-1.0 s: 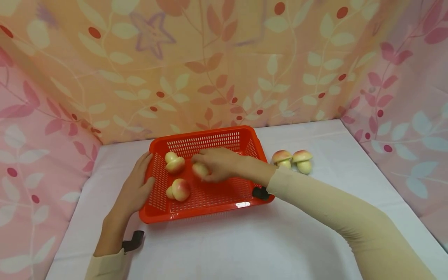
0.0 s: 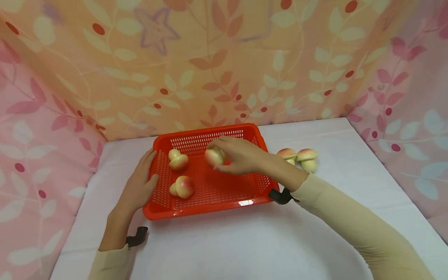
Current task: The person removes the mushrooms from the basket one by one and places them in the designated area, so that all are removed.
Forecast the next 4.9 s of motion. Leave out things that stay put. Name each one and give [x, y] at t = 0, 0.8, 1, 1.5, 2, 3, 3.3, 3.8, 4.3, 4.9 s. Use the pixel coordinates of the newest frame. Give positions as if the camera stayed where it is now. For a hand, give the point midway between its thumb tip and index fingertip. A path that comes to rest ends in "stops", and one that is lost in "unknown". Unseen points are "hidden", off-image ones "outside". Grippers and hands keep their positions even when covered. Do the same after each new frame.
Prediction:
red-capped toy mushroom: [214, 157] [225, 152] [227, 152] [234, 150] [243, 149] [261, 149] [266, 151] [275, 153] [285, 156] [291, 159]
right hand: [210, 160] [222, 155] [223, 154] [231, 152] [243, 147] [263, 148] [268, 150] [277, 151] [287, 155] [293, 157]

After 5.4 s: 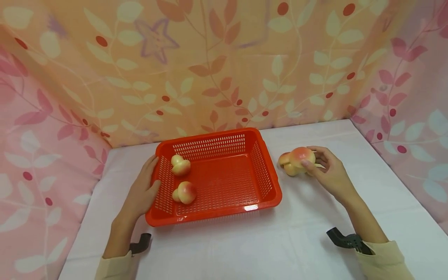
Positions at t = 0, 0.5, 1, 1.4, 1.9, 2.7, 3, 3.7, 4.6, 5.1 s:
red-capped toy mushroom: [302, 158] [311, 149] [317, 148] [322, 147] [324, 145] [322, 149] [322, 150] [321, 151] stops
right hand: [304, 156] [314, 148] [320, 144] [325, 143] [327, 141] [326, 144] [325, 144] [330, 145] [324, 144] [315, 147]

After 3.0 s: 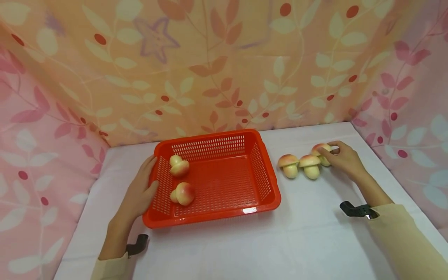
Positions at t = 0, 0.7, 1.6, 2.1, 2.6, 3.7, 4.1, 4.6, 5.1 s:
right hand: [325, 147] [330, 148] [325, 147] [315, 149] [305, 152] [266, 153] [250, 158] [237, 159] [221, 162]

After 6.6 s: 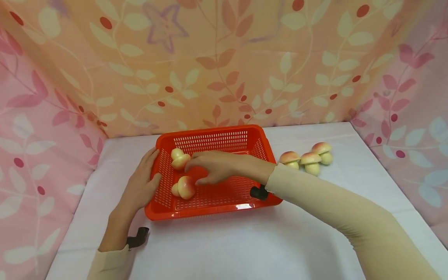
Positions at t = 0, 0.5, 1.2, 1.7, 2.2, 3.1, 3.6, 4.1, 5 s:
red-capped toy mushroom: [185, 187] [184, 188] [187, 187] [188, 188] [191, 190] [197, 190] [196, 188] [197, 186] [209, 170]
right hand: [190, 180] [185, 190] [185, 189] [182, 192] [187, 196] [192, 194] [193, 191] [194, 189] [205, 173]

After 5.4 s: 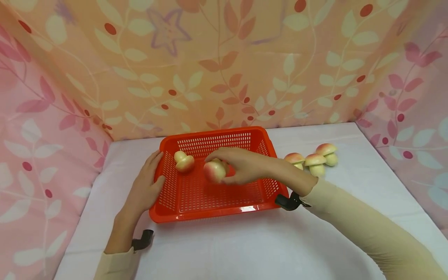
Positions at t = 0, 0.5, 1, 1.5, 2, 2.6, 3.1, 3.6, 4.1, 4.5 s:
red-capped toy mushroom: [215, 171] [216, 171] [221, 169] [227, 168] [237, 165] [244, 164] [253, 161] [262, 160] [274, 160] [279, 159]
right hand: [212, 174] [214, 174] [220, 171] [227, 170] [235, 167] [244, 165] [253, 162] [262, 161] [274, 161] [281, 159]

